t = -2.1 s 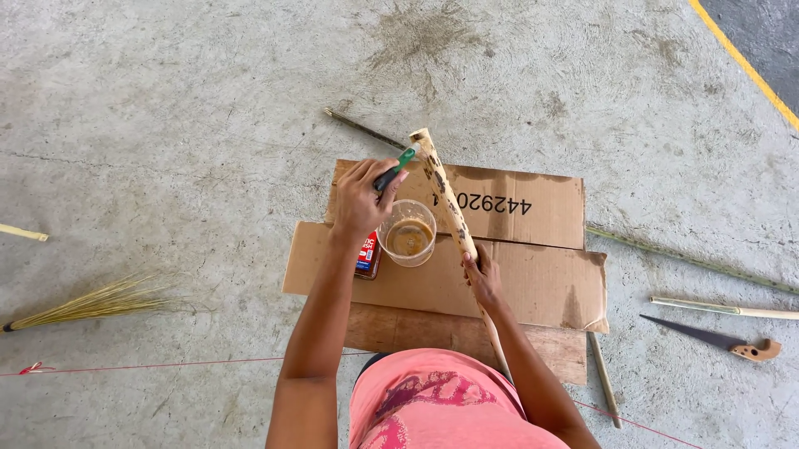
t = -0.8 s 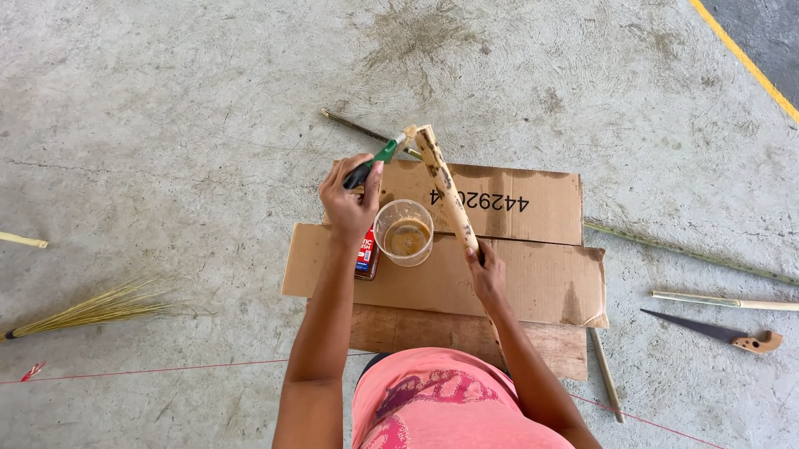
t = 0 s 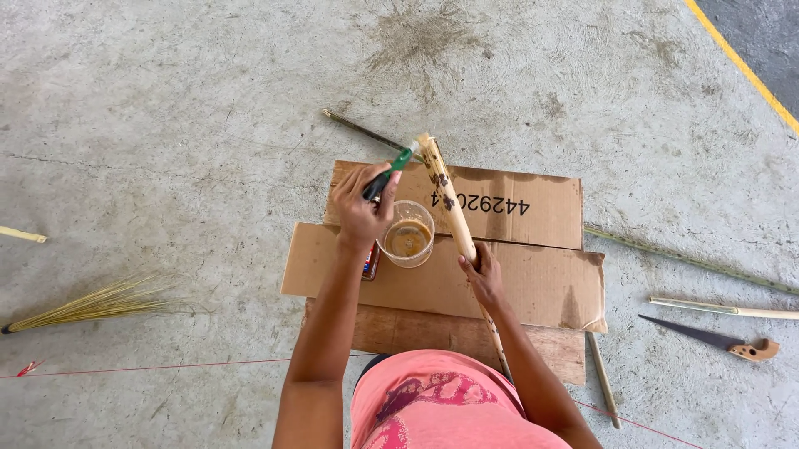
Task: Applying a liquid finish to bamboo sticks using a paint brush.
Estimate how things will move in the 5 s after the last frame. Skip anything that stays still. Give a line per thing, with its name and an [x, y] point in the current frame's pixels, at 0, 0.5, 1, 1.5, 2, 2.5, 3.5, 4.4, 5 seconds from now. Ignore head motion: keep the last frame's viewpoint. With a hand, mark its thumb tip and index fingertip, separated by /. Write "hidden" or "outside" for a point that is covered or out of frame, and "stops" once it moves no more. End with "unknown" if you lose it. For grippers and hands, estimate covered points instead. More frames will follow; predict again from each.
green-handled paint brush: [396, 166] [392, 164] [405, 167] [413, 167] [411, 181] [376, 145] [371, 146] [406, 226] [408, 225]
left hand: [396, 176]/[392, 172] [389, 170]/[382, 166] [407, 177]/[400, 171] [416, 177]/[410, 171] [410, 182]/[403, 180] [367, 140]/[365, 138] [364, 143]/[362, 143] [410, 227]/[402, 223] [411, 234]/[404, 228]

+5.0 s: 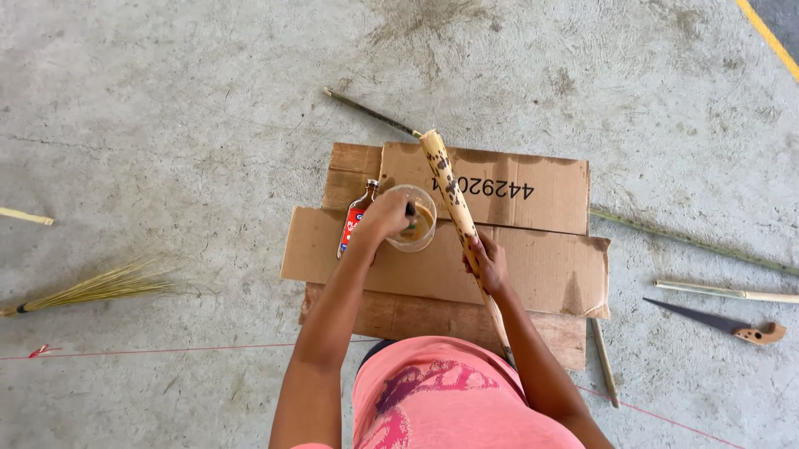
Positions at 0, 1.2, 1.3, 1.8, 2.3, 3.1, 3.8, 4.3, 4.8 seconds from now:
green-handled paint brush: [411, 211] [409, 170] [402, 164] [416, 163] [402, 159] [422, 201] [418, 189] [419, 209] [415, 200]
left hand: [413, 220]/[407, 213] [411, 180]/[403, 171] [407, 176]/[400, 168] [423, 175]/[414, 170] [408, 173]/[400, 168] [419, 209]/[414, 204] [418, 205]/[413, 196] [415, 222]/[409, 212] [413, 209]/[407, 201]

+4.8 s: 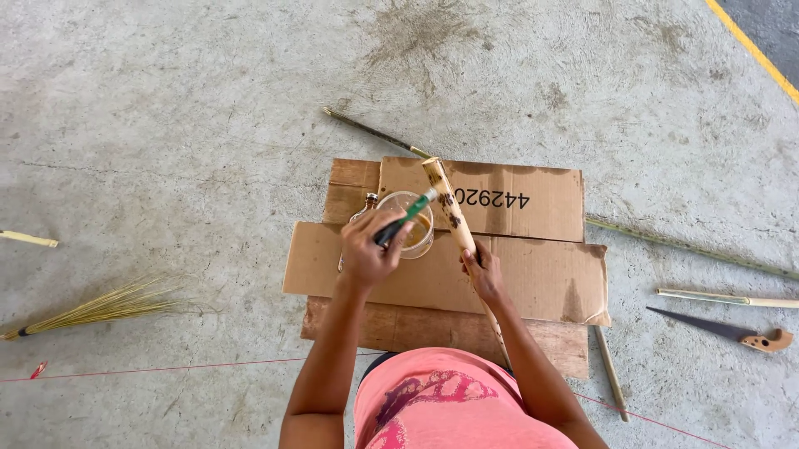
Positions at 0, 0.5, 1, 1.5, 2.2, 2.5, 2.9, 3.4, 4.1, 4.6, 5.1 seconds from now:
green-handled paint brush: [411, 212] [395, 189] [412, 202] [414, 211] [387, 215] [397, 215] [409, 211] [409, 210] [406, 185] [416, 172] [414, 170]
pale bamboo stick with dark spots: [468, 248] [466, 253] [465, 253] [467, 253] [474, 251] [494, 219] [481, 219] [484, 238] [479, 239] [478, 238] [476, 233]
left hand: [409, 221]/[403, 213] [397, 211]/[393, 204] [413, 218]/[408, 210] [414, 223]/[408, 217] [390, 212]/[384, 210] [404, 215]/[397, 211] [406, 215]/[407, 212] [410, 215]/[405, 212] [401, 195]/[397, 186] [418, 190]/[413, 178] [415, 187]/[409, 175]
right hand: [463, 248]/[463, 243] [466, 247]/[457, 255] [466, 245]/[455, 251] [465, 247]/[458, 244] [462, 249]/[474, 234] [477, 200]/[489, 185] [466, 207]/[480, 186] [470, 219]/[478, 205] [468, 219]/[473, 201] [464, 222]/[468, 207] [457, 228]/[470, 217]

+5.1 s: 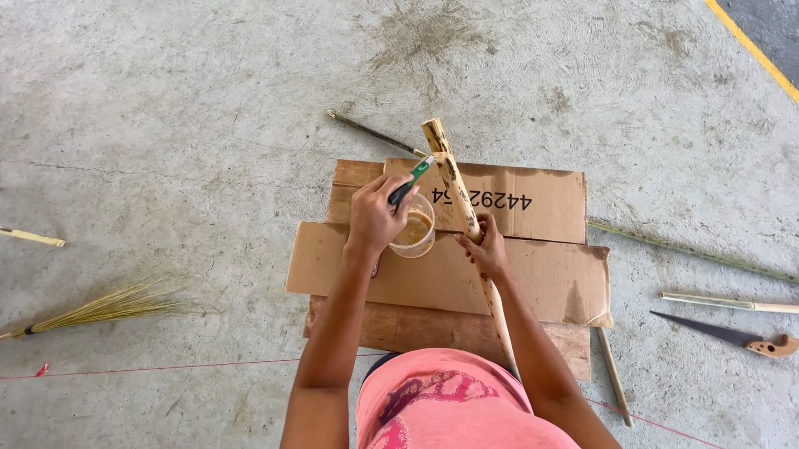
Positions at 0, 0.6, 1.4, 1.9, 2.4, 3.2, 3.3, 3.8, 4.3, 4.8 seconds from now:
green-handled paint brush: [415, 175] [405, 179] [429, 200] [414, 197] [420, 186] [418, 194] [432, 205] [424, 202] [417, 201] [408, 195]
left hand: [415, 191]/[410, 179] [409, 195]/[404, 184] [427, 206]/[423, 201] [411, 206]/[405, 200] [420, 203]/[416, 193] [417, 209]/[414, 201] [425, 215]/[423, 207] [423, 217]/[419, 208] [417, 218]/[412, 209] [409, 214]/[405, 203]
right hand: [457, 232]/[470, 221] [466, 231]/[476, 220] [469, 226]/[468, 226] [464, 233]/[475, 225] [469, 230]/[466, 227] [459, 238]/[469, 230] [459, 238]/[468, 231] [463, 234]/[466, 229] [477, 225]/[470, 225] [478, 227]/[470, 223]

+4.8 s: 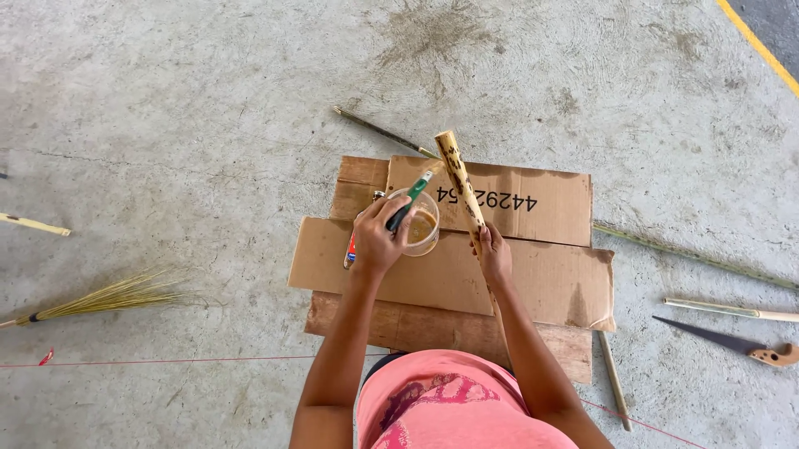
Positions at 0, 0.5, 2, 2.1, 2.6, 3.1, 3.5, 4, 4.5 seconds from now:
green-handled paint brush: [415, 191] [417, 173] [425, 159] [425, 159] [421, 160] [426, 192] [388, 185] stops
left hand: [416, 210]/[412, 199] [424, 183]/[418, 176] [437, 156]/[428, 167] [440, 157]/[431, 170] [432, 156]/[424, 169] [418, 185]/[408, 202] [378, 183]/[371, 203] [375, 190]/[369, 210] [378, 193]/[374, 210]
right hand: [483, 225]/[475, 221] [466, 236]/[476, 218] [462, 236]/[473, 219] [462, 236]/[474, 219] [455, 246]/[470, 231] [466, 233]/[475, 226] [466, 224]/[472, 219] [455, 230]/[469, 215] [461, 227]/[474, 211]

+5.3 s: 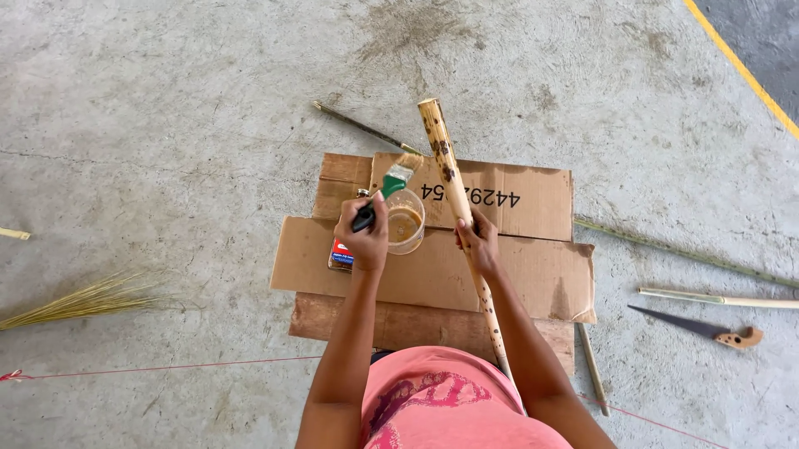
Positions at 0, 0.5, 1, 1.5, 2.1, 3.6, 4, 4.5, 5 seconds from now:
green-handled paint brush: [390, 188] [383, 201] [400, 203] [396, 206] [365, 174] [406, 188] [388, 182] [398, 182] [409, 188]
pale bamboo stick with dark spots: [468, 229] [470, 228] [464, 227] [465, 227] [460, 229] [468, 211] [463, 215] stops
left hand: [381, 195]/[373, 205] [375, 214]/[373, 208] [369, 196]/[378, 206] [370, 201]/[377, 211] [365, 197]/[365, 193] [389, 192]/[392, 191] [389, 189]/[381, 188] [398, 187]/[386, 185] [406, 197]/[395, 196]
right hand: [459, 219]/[456, 209] [453, 223]/[462, 212] [454, 221]/[456, 205] [456, 218]/[454, 211] [454, 221]/[452, 209] [464, 222]/[459, 223] [459, 225]/[455, 229] [449, 232]/[460, 229] [458, 224]/[454, 224]

